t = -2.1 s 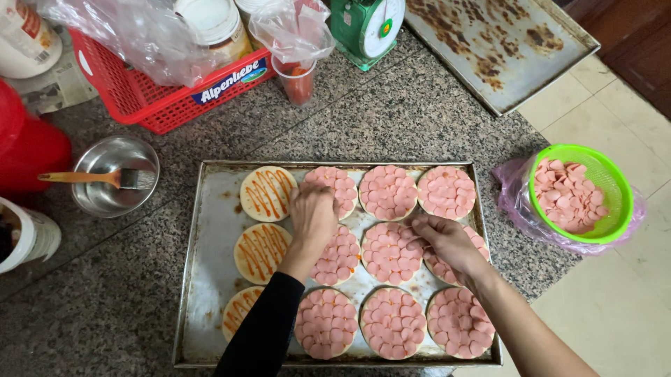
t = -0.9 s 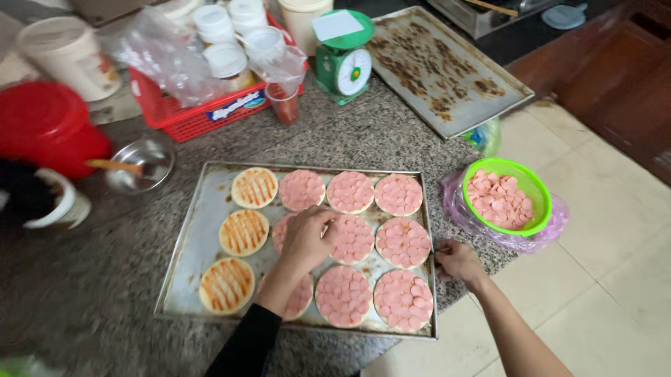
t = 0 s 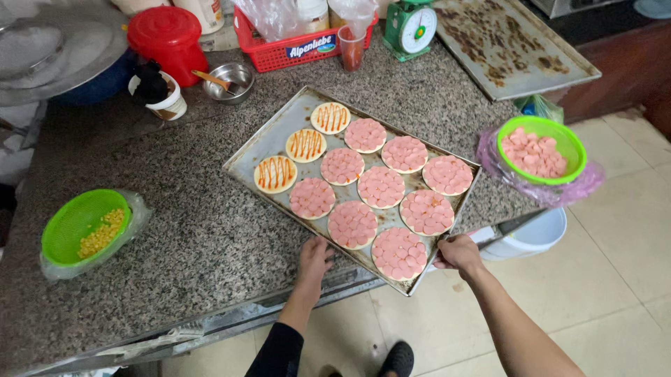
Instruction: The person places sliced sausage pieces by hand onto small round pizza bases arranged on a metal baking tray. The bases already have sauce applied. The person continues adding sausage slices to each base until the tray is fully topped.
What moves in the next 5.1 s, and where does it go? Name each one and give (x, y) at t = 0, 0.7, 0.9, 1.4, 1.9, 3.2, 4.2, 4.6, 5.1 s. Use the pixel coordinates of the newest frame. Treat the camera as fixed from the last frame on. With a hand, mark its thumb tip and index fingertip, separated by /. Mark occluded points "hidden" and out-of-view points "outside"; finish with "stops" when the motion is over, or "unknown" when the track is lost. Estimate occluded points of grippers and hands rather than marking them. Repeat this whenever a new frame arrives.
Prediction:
metal baking tray with pizza bases: (356, 184) (346, 198) (351, 192) (319, 195) (326, 187) (355, 149) (339, 154) stops
left hand: (322, 239)/(322, 238) (278, 211)/(273, 204) (295, 212)/(279, 196) (290, 212)/(279, 194) (305, 212)/(300, 199) (324, 146)/(321, 136) (455, 122)/(457, 122) (458, 122)/(457, 123) (449, 120)/(448, 123)
right hand: (440, 243)/(437, 251) (448, 238)/(456, 234) (456, 227)/(470, 225) (355, 276)/(361, 274) (406, 185)/(402, 194) (371, 213)/(362, 222) (542, 169)/(544, 159) (518, 163)/(516, 140) (529, 155)/(529, 150)

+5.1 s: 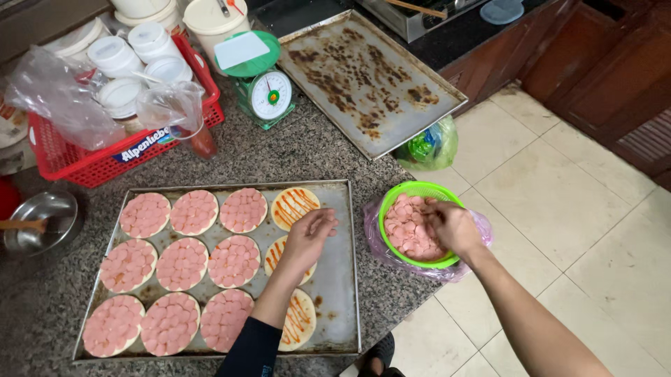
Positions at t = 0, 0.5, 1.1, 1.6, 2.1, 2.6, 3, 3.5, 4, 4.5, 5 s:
handful of sausage slices: hidden (429, 231) (442, 235) (352, 223) (329, 221) (319, 208) (328, 203) (340, 201) (331, 200) (320, 216) (335, 210)
round pink sausage slice: hidden hidden hidden hidden hidden (305, 200) (270, 198) (294, 186) stops
left hand: (332, 218)/(335, 214) (327, 225)/(332, 222) (332, 233)/(338, 229) (326, 216)/(332, 199) (305, 208)/(302, 207) (292, 195)/(290, 187) (273, 187)/(272, 190) (296, 183)/(289, 190) (293, 185)/(287, 190) (303, 201)/(300, 201) (299, 201)/(296, 202)
right hand: (432, 218)/(430, 209) (423, 231)/(425, 219) (447, 214)/(436, 216) (356, 211)/(343, 215) (327, 208)/(320, 212) (317, 198)/(315, 201) (330, 193)/(326, 195) (341, 193)/(340, 191) (332, 192)/(327, 191) (318, 201)/(309, 205) (336, 204)/(331, 200)

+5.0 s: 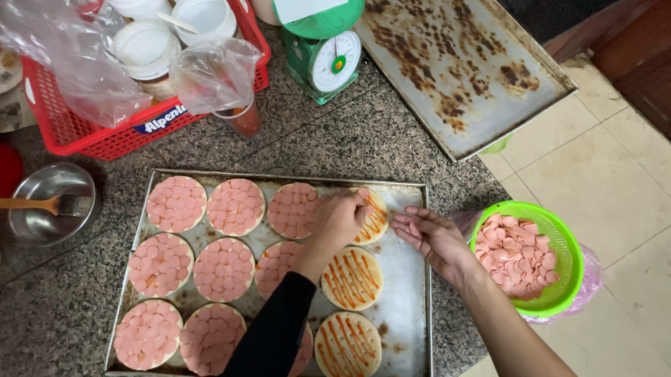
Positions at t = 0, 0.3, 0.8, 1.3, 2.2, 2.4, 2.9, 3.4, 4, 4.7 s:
handful of sausage slices: (412, 225) (408, 224) (404, 226) (401, 234) (412, 234) (410, 233) (397, 240) (408, 243) (411, 243) (391, 252)
round pink sausage slice: hidden hidden (394, 216) (386, 219) (362, 216) stops
round pink sausage slice: hidden hidden hidden hidden hidden hidden (382, 228) (341, 225) (359, 227) (359, 226)
round pink sausage slice: hidden hidden hidden hidden hidden hidden hidden hidden (404, 232) (371, 238)
left hand: (369, 208)/(363, 207) (359, 201)/(356, 199) (379, 212)/(375, 211) (382, 221)/(377, 219) (359, 213)/(352, 215) (361, 215)/(353, 215) (379, 231)/(377, 217) (346, 221)/(341, 223) (360, 225)/(349, 229) (373, 237)/(364, 236)
right hand: (416, 219)/(406, 210) (409, 219)/(401, 212) (407, 215)/(396, 214) (399, 215)/(389, 215) (416, 217)/(406, 221) (414, 216)/(401, 221) (393, 228)/(383, 224) (404, 230)/(395, 229) (412, 229)/(403, 228) (391, 231)/(374, 234)

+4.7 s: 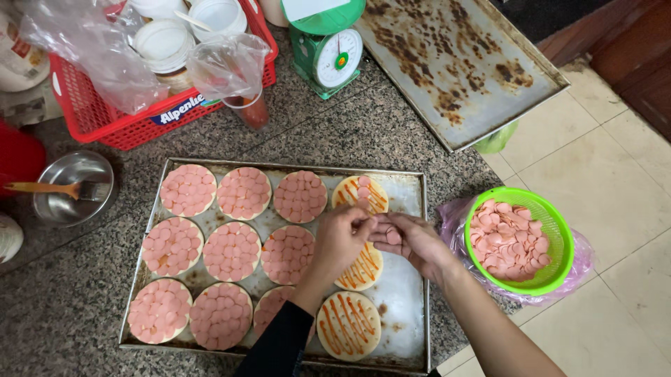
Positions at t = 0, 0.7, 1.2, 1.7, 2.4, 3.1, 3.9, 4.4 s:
handful of sausage slices: (392, 236) (413, 228) (400, 220) (378, 212) (400, 197) (374, 194) hidden hidden
round pink sausage slice: hidden hidden (397, 217) (367, 195) (349, 179) stops
round pink sausage slice: hidden hidden hidden hidden hidden (370, 190) (340, 180) (338, 180)
left hand: (375, 219)/(366, 218) (364, 221)/(359, 218) (369, 216)/(362, 214) (368, 192)/(365, 193) (347, 173)/(342, 177) (371, 185)/(363, 184) (338, 178)/(331, 180) (333, 175)/(327, 179)
right hand: (392, 215)/(376, 218) (414, 221)/(407, 216) (407, 215)/(395, 213) (383, 209)/(375, 205) (403, 194)/(397, 192) (386, 188)/(373, 188) (394, 187)/(381, 187) (394, 188)/(382, 189)

